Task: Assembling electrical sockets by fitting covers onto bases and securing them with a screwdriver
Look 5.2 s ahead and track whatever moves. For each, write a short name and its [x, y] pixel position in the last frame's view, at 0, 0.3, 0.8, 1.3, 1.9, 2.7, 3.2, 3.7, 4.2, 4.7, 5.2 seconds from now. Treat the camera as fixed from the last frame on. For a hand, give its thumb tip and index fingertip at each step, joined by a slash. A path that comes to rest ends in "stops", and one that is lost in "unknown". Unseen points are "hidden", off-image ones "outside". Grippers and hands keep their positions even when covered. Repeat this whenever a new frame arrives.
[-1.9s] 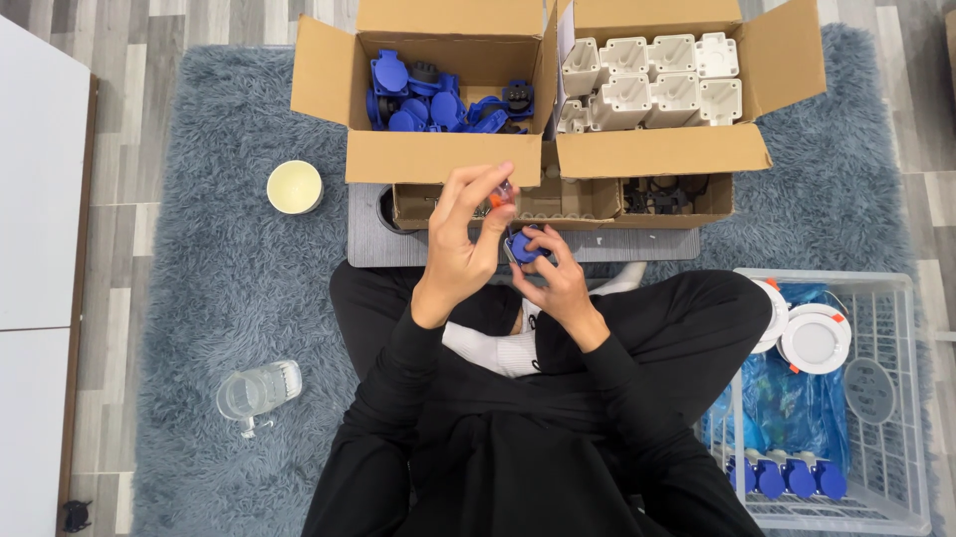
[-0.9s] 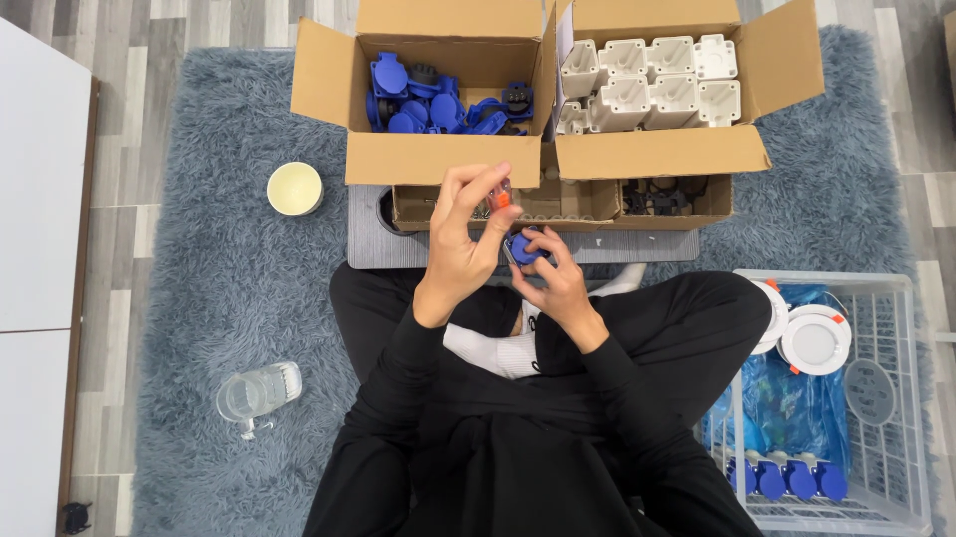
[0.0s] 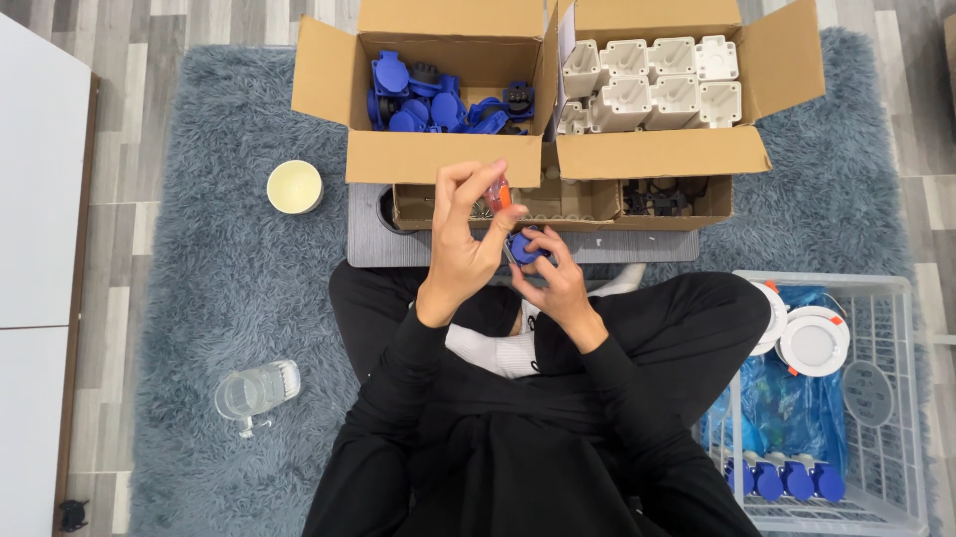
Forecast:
left hand: [522, 208]/[502, 158] [494, 203]/[507, 159] [495, 203]/[511, 163] [503, 200]/[512, 159] [511, 202]/[517, 160] [520, 203]/[506, 159] [517, 199]/[504, 156] [508, 195]/[505, 148] [514, 198]/[502, 145] stops

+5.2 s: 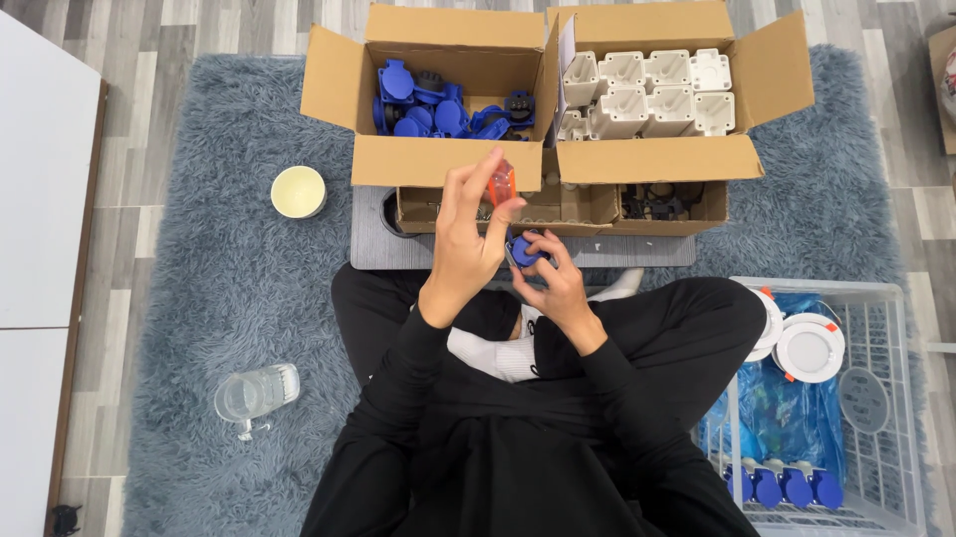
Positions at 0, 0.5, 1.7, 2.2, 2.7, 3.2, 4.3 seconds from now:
orange-handled screwdriver: [502, 194] [509, 200] [548, 433] [500, 413] stops
white socket with blue lid: [524, 252] [525, 252] [522, 251] [528, 320] [505, 353] [510, 353] [521, 338]
left hand: [518, 199]/[498, 148] [529, 202]/[516, 151] [547, 449]/[565, 421] [491, 335]/[501, 320] [493, 340]/[506, 322] [507, 348]/[511, 320] [511, 354]/[513, 314]
right hand: [514, 264]/[527, 272] [514, 264]/[527, 272] [509, 263]/[534, 227] [524, 340]/[541, 292] [509, 382]/[517, 328] [509, 373]/[516, 325] [522, 362]/[531, 308]

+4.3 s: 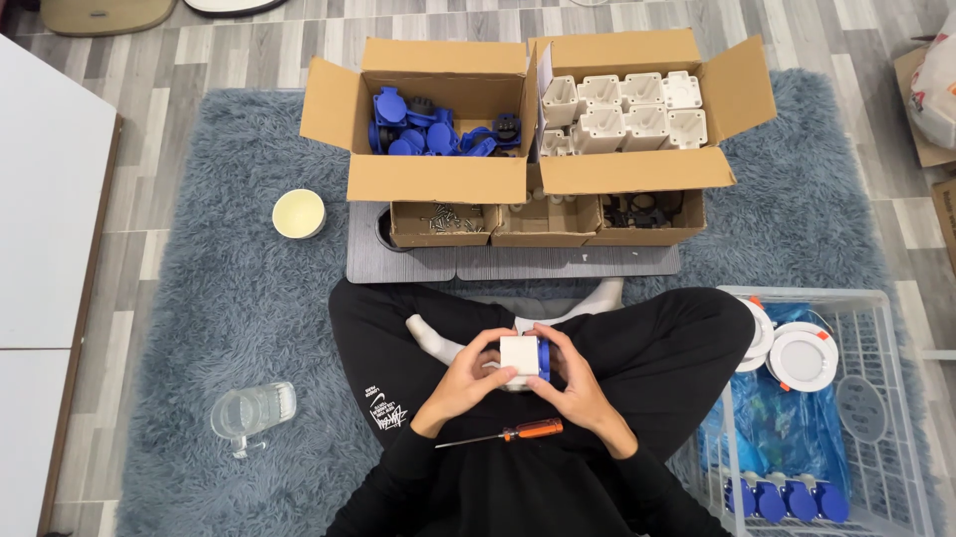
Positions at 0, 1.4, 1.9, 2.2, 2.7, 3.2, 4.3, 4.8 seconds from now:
right hand: [524, 382]/[532, 328] [539, 364]/[531, 326] [530, 374]/[527, 329] [525, 383]/[520, 342] [518, 389]/[520, 338] [528, 371]/[529, 329] [530, 362]/[527, 324] [522, 376]/[522, 332]

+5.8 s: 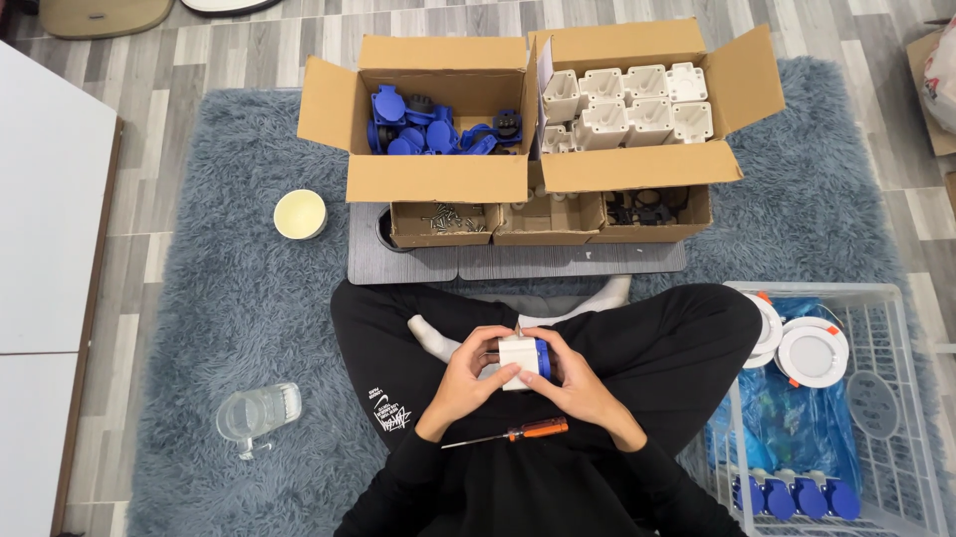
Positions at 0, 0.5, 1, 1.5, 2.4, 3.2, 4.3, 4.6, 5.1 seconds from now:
white socket with blue lid: [523, 361] [522, 363] [525, 357] [521, 354] [528, 357] [600, 344] [867, 483] [862, 497] [863, 506]
left hand: [521, 370]/[513, 335] [518, 366]/[514, 333] [522, 380]/[516, 336] [524, 384]/[512, 331] [529, 388]/[520, 335] [514, 361]/[509, 321] [459, 333]/[457, 316] [458, 332]/[456, 317] [461, 278]/[461, 256]
right hand: [523, 379]/[522, 334] [522, 385]/[523, 336] [523, 381]/[527, 330] [527, 379]/[534, 326] [532, 367]/[532, 331] [593, 376]/[606, 336] [847, 475]/[877, 461] [850, 485]/[865, 476] [822, 393]/[838, 389]

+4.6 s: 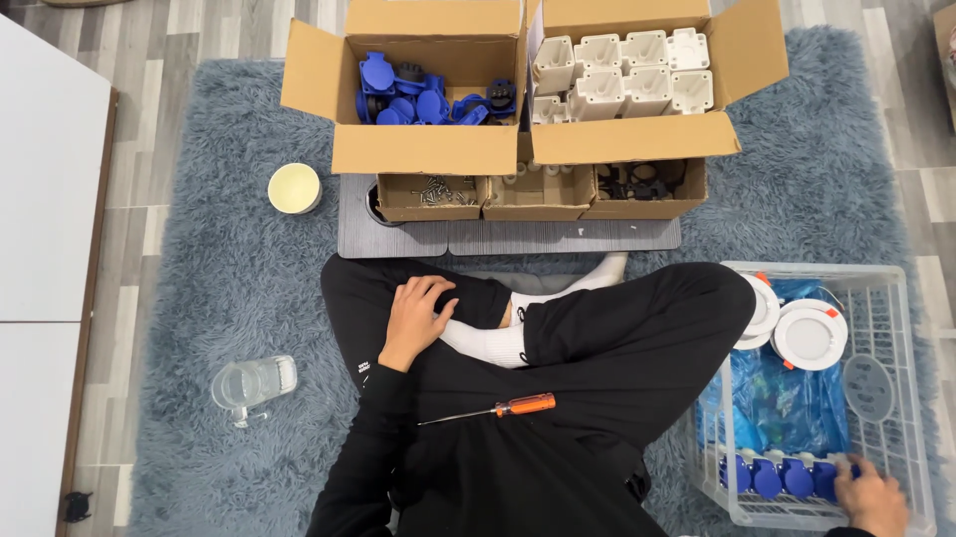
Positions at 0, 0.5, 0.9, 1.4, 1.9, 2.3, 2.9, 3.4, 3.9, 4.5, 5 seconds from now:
blue socket cover with black terminals: hidden hidden hidden hidden hidden [454, 93] [487, 242] [506, 259] stops
left hand: [453, 301]/[451, 286] [452, 247]/[452, 224] [475, 98]/[459, 61] [510, 129]/[497, 103] [491, 133]/[493, 106] [452, 90]/[476, 87] [505, 267]/[499, 218] [511, 279]/[515, 242] [516, 274]/[514, 239] stops
right hand: [839, 460]/[855, 452] [818, 371]/[835, 368] [708, 253]/[716, 251] [691, 253]/[699, 261] [692, 252]/[699, 261] [689, 256]/[698, 264] [635, 203]/[631, 197] [602, 192]/[621, 196] [593, 191]/[617, 185] [622, 202]/[640, 196] [626, 202]/[643, 195]

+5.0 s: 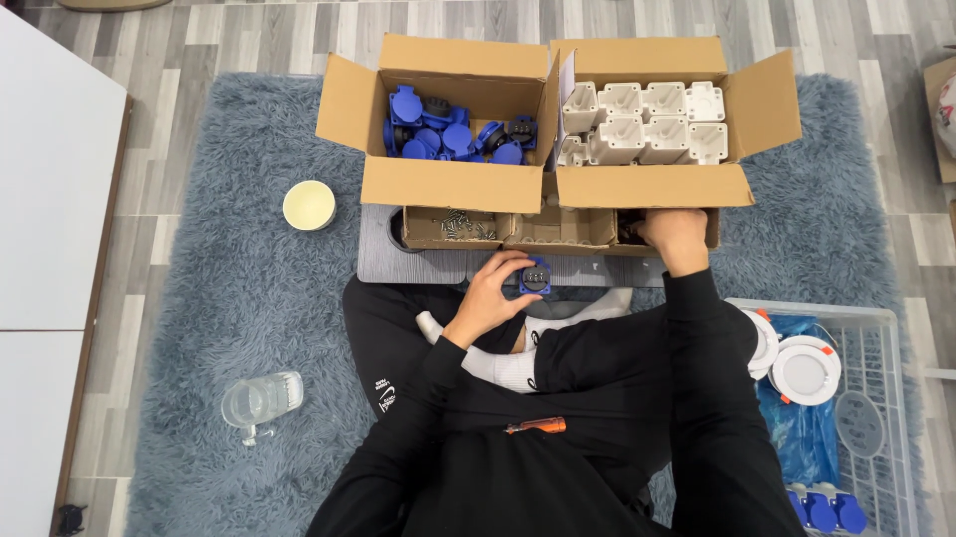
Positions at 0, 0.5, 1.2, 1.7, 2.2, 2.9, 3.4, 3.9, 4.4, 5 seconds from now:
black rubber gasket: hidden [653, 225] [651, 253] [559, 299] [552, 306] [552, 313] [549, 294] [540, 285] stops
left hand: [540, 298]/[533, 266] [539, 299]/[533, 265] [536, 297]/[526, 264] [547, 305]/[551, 297] [539, 312]/[542, 311] [538, 316]/[540, 314] [532, 302]/[534, 301] stops
right hand: [643, 227]/[660, 221] [646, 224]/[653, 218] [655, 249]/[654, 249] [571, 302]/[575, 298] [563, 311]/[561, 302] [564, 317]/[563, 309] [561, 304]/[560, 298] [555, 294]/[553, 291] stops

